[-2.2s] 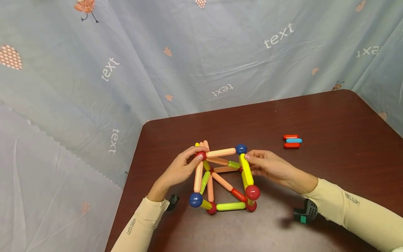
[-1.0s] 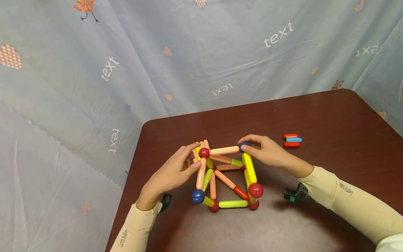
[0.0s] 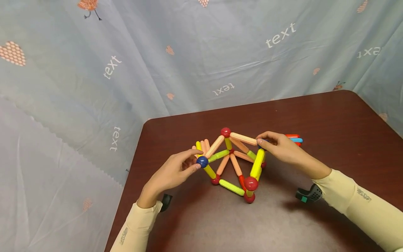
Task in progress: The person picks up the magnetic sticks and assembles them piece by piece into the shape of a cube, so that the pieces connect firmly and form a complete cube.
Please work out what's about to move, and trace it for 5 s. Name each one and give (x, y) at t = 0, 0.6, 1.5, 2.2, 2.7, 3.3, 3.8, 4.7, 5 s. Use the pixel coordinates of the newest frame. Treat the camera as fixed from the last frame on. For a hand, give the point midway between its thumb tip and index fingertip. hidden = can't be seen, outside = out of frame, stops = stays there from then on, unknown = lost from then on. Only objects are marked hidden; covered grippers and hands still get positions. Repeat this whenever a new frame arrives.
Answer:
long peach magnetic stick: (195, 150) (195, 150) (194, 156) (200, 154) (210, 159) (215, 156) (215, 157) (215, 163) (217, 167)
left hand: (194, 162) (201, 143) (184, 150) (192, 143) (202, 144) (207, 140) (208, 142) (206, 143) (202, 142)
right hand: (247, 141) (247, 151) (244, 157) stops

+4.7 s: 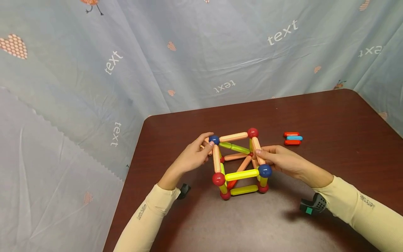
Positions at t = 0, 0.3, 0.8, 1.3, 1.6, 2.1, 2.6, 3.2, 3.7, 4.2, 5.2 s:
long yellow magnetic stick: (198, 143) (198, 143) (200, 147) (200, 147) (198, 147) (195, 127) (232, 140) (243, 142) (242, 144) stops
left hand: (207, 139) (203, 139) (191, 144) (191, 148) (187, 151) (187, 136) (216, 149) (224, 150) (224, 151) (226, 152) (224, 146)

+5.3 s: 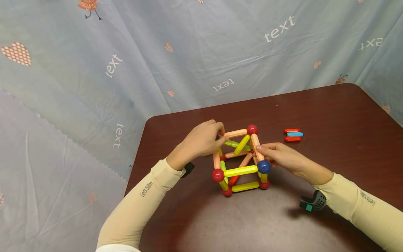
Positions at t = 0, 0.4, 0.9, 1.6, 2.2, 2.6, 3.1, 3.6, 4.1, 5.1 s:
magnetic stick-and-ball cube frame: (241, 161) (240, 161) (240, 160) (240, 160) (240, 160) (239, 160) (235, 159) (240, 167) (248, 168) (248, 168)
long peach magnetic stick: (216, 157) (216, 157) (216, 157) (216, 157) (216, 157) (210, 156) (209, 162) (234, 180) (251, 181) (252, 182)
long yellow magnetic stick: (242, 145) (242, 145) (242, 145) (242, 145) (242, 145) (239, 144) (233, 145) (228, 156) (233, 162) (234, 162)
short red magnetic stick: (293, 139) (293, 139) (293, 139) (290, 139) (284, 140) (274, 137) (264, 155) (264, 136) stops
left hand: (217, 139) (207, 137) (206, 137) (207, 138) (211, 136) (212, 138) (206, 142) (211, 154) (214, 162) (221, 153)
right hand: (246, 151) (247, 146) (248, 145) (278, 138) (272, 142) (263, 140) (253, 157) (253, 140) (253, 135) (252, 137)

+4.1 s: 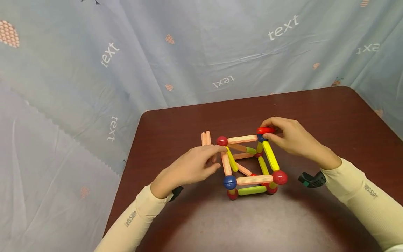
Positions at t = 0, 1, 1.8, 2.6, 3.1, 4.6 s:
long yellow magnetic stick: (232, 160) (232, 160) (239, 157) stops
short red magnetic stick: (266, 131) (266, 132) (258, 153) (259, 166) (260, 155) (262, 170)
left hand: (215, 159) (220, 151) (223, 148) stops
right hand: (254, 134) (253, 135) (247, 156) (249, 166) (250, 158) (250, 166)

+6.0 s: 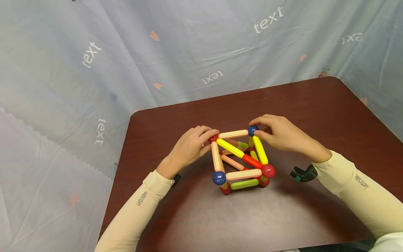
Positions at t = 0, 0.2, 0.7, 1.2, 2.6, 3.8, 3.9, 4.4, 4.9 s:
magnetic stick-and-ball cube frame: (240, 160) (238, 159) (235, 158) (237, 152) (237, 138) stops
long peach magnetic stick: (244, 174) (240, 173) (235, 172) (235, 164) (240, 148) stops
long yellow magnetic stick: (230, 148) (228, 146) (227, 144) (229, 138) (229, 125) stops
short red magnetic stick: (253, 162) (250, 160) (245, 160) (246, 154) (248, 137) stops
long peach magnetic stick: (195, 133) (195, 133) (195, 133) (195, 133) (195, 138) (240, 167) (242, 165) (244, 159) (245, 155)
left hand: (208, 139) (207, 137) (201, 156) (205, 166) (184, 139) (228, 170) (229, 169) (232, 163) (233, 159)
right hand: (244, 132) (240, 132) (241, 133) (242, 127) (241, 114) stops

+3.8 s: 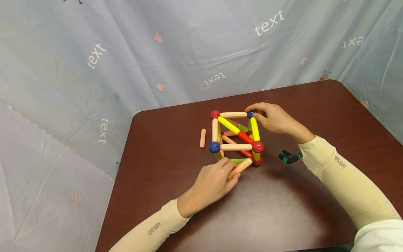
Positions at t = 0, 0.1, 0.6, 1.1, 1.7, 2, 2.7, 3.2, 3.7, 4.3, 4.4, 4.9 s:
long peach magnetic stick: (241, 167) (242, 165) (245, 159) (246, 156) (246, 156) (248, 156) (248, 156) (248, 156) (248, 156) (248, 156) (248, 156) (251, 152)
short light blue magnetic stick: hidden hidden hidden hidden hidden hidden (283, 127) (283, 130) (251, 160) (228, 178) (227, 177) (228, 171)
left hand: (228, 171) (230, 169) (232, 164) (234, 160) (237, 160) (221, 149) stops
right hand: (240, 114) (240, 114) (241, 114) (240, 113) (240, 113) (243, 113) (275, 127) (275, 132) (245, 159) (222, 174) (222, 172) (223, 168)

